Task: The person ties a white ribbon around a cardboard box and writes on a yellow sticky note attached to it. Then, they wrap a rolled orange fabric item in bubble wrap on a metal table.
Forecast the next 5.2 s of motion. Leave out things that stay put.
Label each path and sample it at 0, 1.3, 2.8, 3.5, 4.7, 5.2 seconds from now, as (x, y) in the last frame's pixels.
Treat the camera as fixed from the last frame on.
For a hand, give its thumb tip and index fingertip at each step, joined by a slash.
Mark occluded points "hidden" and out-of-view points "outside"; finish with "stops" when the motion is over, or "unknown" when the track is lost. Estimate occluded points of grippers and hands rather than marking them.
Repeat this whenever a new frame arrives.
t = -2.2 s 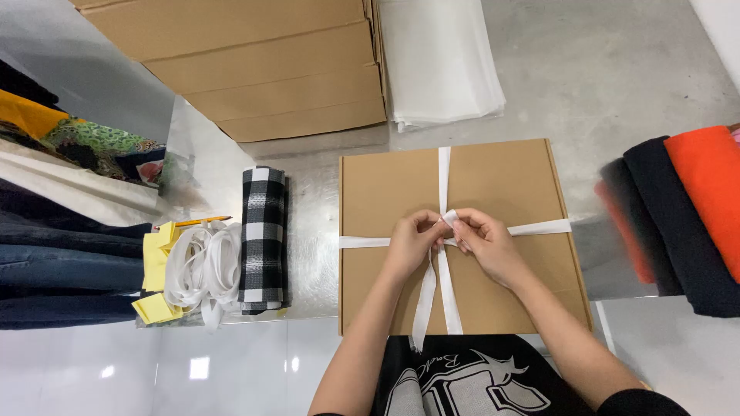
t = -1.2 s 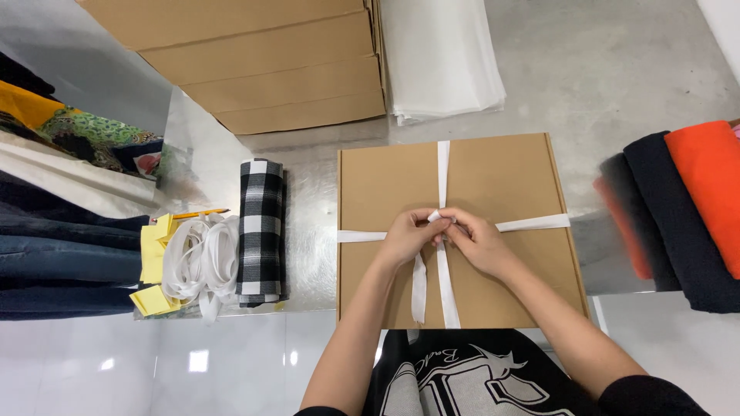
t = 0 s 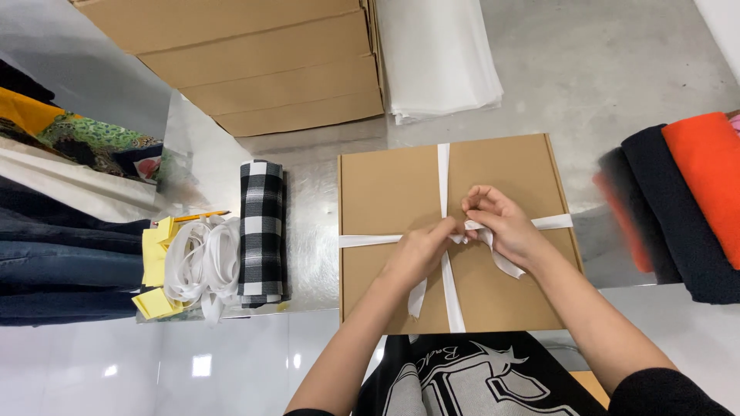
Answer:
left hand: (447, 241)/(458, 232) (449, 230)/(455, 231) (425, 206)/(414, 198) (437, 218)/(427, 187) (460, 213)/(456, 206) (472, 234)/(462, 232)
right hand: (468, 216)/(469, 195) (463, 225)/(471, 201) (490, 204)/(492, 193) (479, 224)/(475, 212) (501, 222)/(503, 209) (474, 210)/(479, 187)

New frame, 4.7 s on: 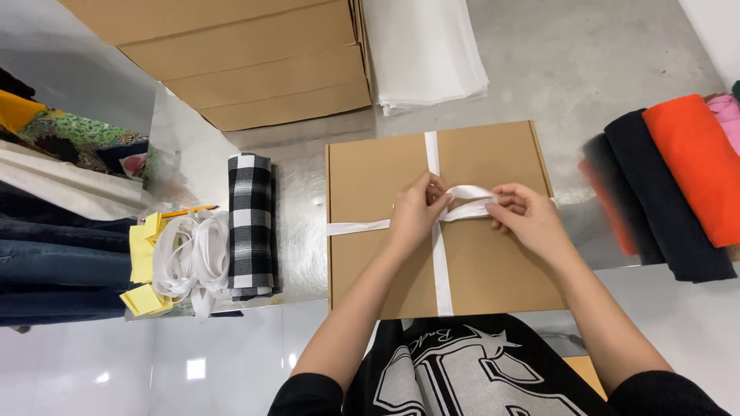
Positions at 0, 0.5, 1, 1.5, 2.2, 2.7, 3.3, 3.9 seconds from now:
flat brown cardboard box: (443, 220) (443, 220) (443, 220) (443, 220) (443, 220) (443, 220) (440, 225) (403, 171)
white ribbon: (445, 213) (453, 207) (440, 217) (438, 221) (433, 229) (428, 233) (418, 240) (382, 158)
left hand: (448, 200)/(445, 193) (461, 220)/(452, 219) (451, 190)/(445, 201) (448, 191)/(443, 200) (404, 183)/(409, 174) (422, 251)/(423, 240) (350, 227)/(348, 218) (320, 182)/(323, 187)
right hand: (489, 208)/(491, 195) (462, 195)/(466, 172) (471, 220)/(466, 205) (458, 254)/(453, 251) (479, 230)/(482, 234) (461, 207)/(458, 192) (540, 213)/(558, 195) (510, 155)/(514, 142)

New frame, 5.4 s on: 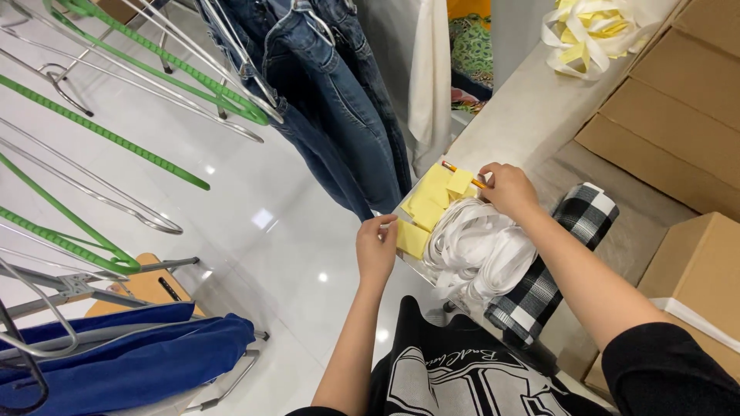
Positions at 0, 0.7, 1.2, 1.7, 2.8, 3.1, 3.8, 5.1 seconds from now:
yellow pencil: (468, 177) (508, 177) (488, 170) (629, 206) outside outside outside outside
yellow sticky note: (460, 181) (458, 187) (464, 180) (557, 200) outside outside outside outside
left hand: (394, 224)/(395, 219) (455, 197)/(443, 197) (454, 188)/(449, 185) (558, 212)/(545, 200) outside outside outside outside
right hand: (484, 193)/(482, 175) (508, 189)/(503, 184) (474, 176)/(475, 164) (581, 207)/(587, 200) outside outside outside outside

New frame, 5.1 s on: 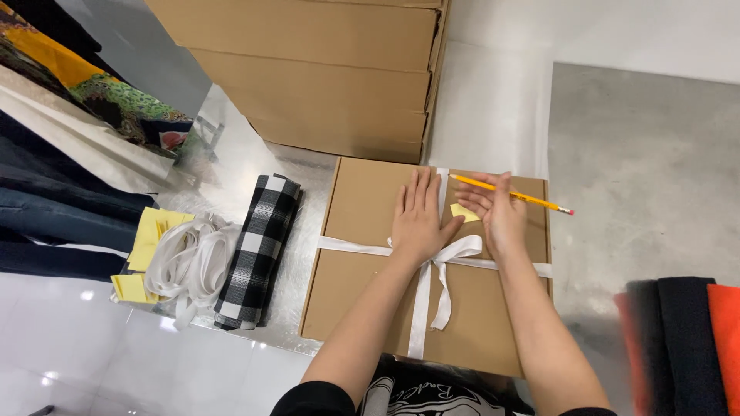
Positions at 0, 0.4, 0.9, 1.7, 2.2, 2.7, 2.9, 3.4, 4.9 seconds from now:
yellow pencil: (511, 194) (513, 205) (511, 197) (513, 193) (515, 191) (514, 190) (517, 190) (531, 187) (532, 187)
right hand: (510, 172)/(473, 175) (466, 183)/(472, 180) (467, 194)/(472, 202) (473, 194)/(476, 204) (472, 192)/(473, 202) (473, 196)/(475, 204) (477, 197)/(478, 204) (480, 188)/(484, 200) (487, 193)/(489, 200)

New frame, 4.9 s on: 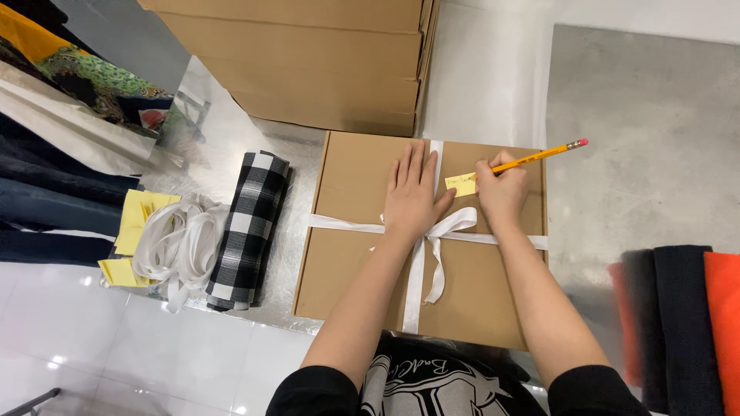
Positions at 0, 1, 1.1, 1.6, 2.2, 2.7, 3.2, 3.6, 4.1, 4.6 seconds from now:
yellow pencil: (530, 158) (512, 159) (508, 159) (511, 155) (535, 154) (550, 166) (547, 170) (561, 182) (559, 186) (559, 178)
right hand: (484, 166)/(485, 174) (466, 163)/(470, 180) (466, 167)/(470, 181) (469, 172)/(473, 182) (484, 162)/(488, 172) (515, 145)/(514, 148) (504, 148)/(494, 156) (519, 157)/(514, 156) (511, 158)/(514, 159) (504, 153)/(509, 158)

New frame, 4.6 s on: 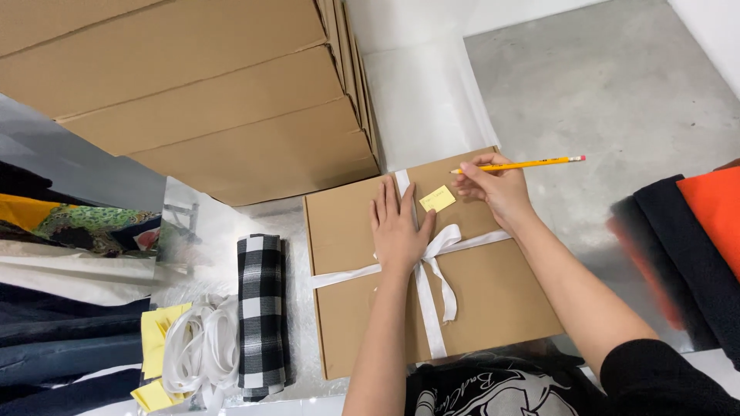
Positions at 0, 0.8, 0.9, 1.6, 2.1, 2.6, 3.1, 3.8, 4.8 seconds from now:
yellow pencil: (518, 165) (479, 164) (479, 163) (476, 165) (481, 162) (478, 165) (480, 161) (502, 155) (497, 156)
yellow sticky note: (437, 199) (437, 199) (437, 199) (437, 199) (437, 199) (437, 199) (437, 199) (436, 208) (381, 201)
left hand: (434, 213)/(412, 185) (435, 212)/(412, 185) (436, 212)/(413, 184) (436, 211)/(412, 184) (436, 213)/(412, 185) (436, 213)/(412, 185) (436, 213)/(416, 187) (424, 214)/(420, 209) (380, 211)/(374, 197)
right hand: (462, 161)/(469, 162) (441, 182)/(449, 192) (440, 182)/(450, 192) (438, 184)/(447, 194) (444, 182)/(452, 193) (442, 186)/(449, 195) (449, 181)/(455, 192) (455, 162)/(460, 177) (453, 166)/(456, 179)

